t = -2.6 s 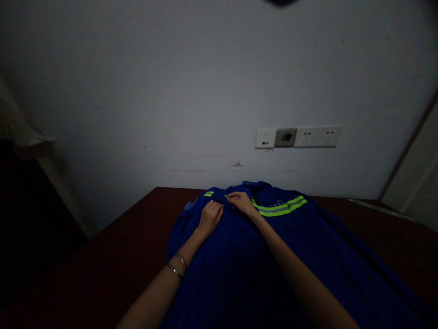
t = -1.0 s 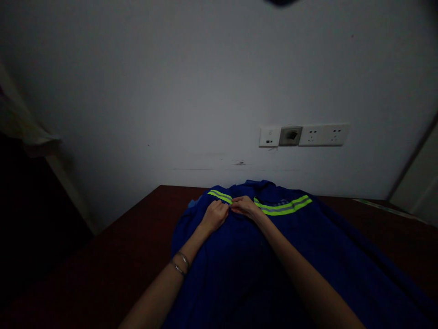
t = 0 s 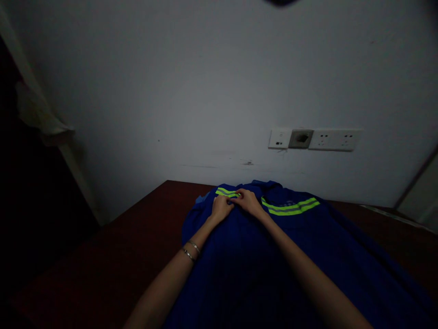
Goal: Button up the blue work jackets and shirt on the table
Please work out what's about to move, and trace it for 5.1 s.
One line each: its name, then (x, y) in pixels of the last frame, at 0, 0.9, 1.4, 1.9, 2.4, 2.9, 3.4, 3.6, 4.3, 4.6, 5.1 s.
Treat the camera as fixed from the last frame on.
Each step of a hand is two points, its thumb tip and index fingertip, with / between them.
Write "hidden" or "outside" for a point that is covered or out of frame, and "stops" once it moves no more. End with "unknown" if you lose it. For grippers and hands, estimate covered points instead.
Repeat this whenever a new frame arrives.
right hand: (235, 197)/(235, 193) (237, 201)/(239, 203) (236, 201)/(238, 202) (234, 201)/(242, 198) (235, 200)/(238, 201) (235, 199)/(238, 201) (235, 200)/(237, 202) (233, 201)/(235, 202) (239, 199)/(238, 202) (239, 199)/(238, 201) (239, 196)/(240, 199)

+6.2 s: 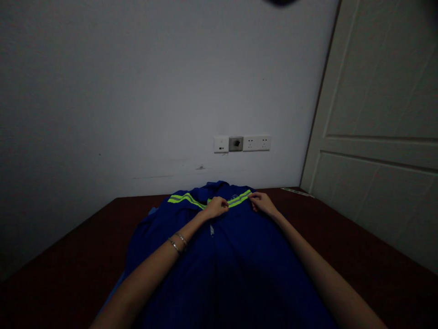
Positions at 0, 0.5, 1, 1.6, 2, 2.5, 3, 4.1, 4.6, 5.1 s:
dark blue work jacket with neon stripes: (220, 254) (217, 248) (215, 245) (216, 245) stops
left hand: (227, 209)/(229, 208) (241, 217)/(238, 211) (233, 202)/(235, 204) (232, 191)/(230, 192) (233, 216)/(234, 217) (236, 198)/(236, 194) unknown
right hand: (250, 199)/(248, 198) (246, 197)/(244, 197) (240, 201)/(236, 197) (240, 193)/(240, 196) (240, 194)/(241, 197) (239, 194)/(239, 196) (240, 204)/(237, 206) stops

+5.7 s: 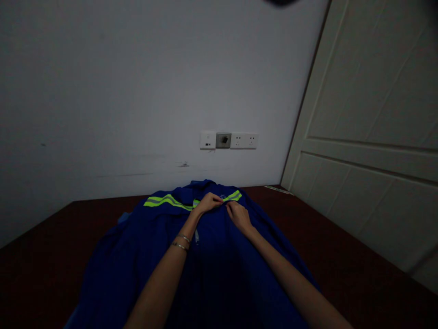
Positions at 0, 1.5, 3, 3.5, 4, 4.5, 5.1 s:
left hand: (221, 204)/(223, 203) (222, 204)/(226, 206) (221, 205)/(218, 209) (226, 209)/(221, 211) (225, 209)/(221, 212) (223, 209)/(223, 212) (221, 202)/(222, 203)

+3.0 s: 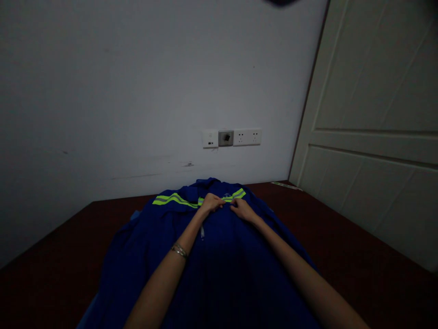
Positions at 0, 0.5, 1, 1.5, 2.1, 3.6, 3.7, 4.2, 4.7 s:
dark blue work jacket with neon stripes: (208, 252) (208, 252) (208, 252) (208, 252) (210, 254) (211, 285) (211, 284) (211, 282) (210, 278)
left hand: (225, 202)/(223, 206) (230, 206)/(225, 208) (229, 206)/(225, 209) (228, 206)/(227, 209) (225, 199)/(226, 200) (191, 233)/(194, 233) (193, 228)/(194, 230) (198, 225)/(198, 226) (196, 229)/(199, 227)
right hand: (231, 207)/(231, 205) (231, 208)/(230, 205) (233, 206)/(230, 207) (235, 206)/(231, 205) (233, 206)/(231, 206) (206, 237)/(208, 230) (207, 233)/(208, 227) (214, 227)/(210, 229) (213, 228)/(209, 224)

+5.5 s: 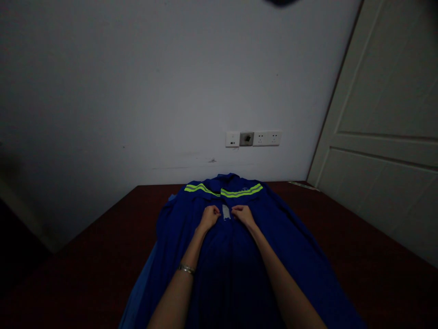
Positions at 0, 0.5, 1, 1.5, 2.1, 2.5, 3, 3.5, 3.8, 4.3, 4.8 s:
left hand: (220, 214)/(220, 213) (220, 212)/(223, 211) (221, 211)/(224, 212) (221, 212)/(223, 210) (220, 213)/(219, 209) (219, 213)/(220, 209) (223, 209)/(217, 205) (222, 210)/(221, 205) (220, 210)/(220, 204) (220, 211)/(220, 208) (221, 212)/(222, 208)
right hand: (233, 212)/(231, 210) (228, 210)/(226, 207) (228, 210)/(224, 207) (228, 211)/(226, 208) (227, 212)/(226, 209) (228, 211)/(224, 207) (227, 212)/(222, 205) (227, 211)/(222, 205) (228, 210)/(222, 202) (228, 211)/(230, 202) (227, 210)/(230, 206)

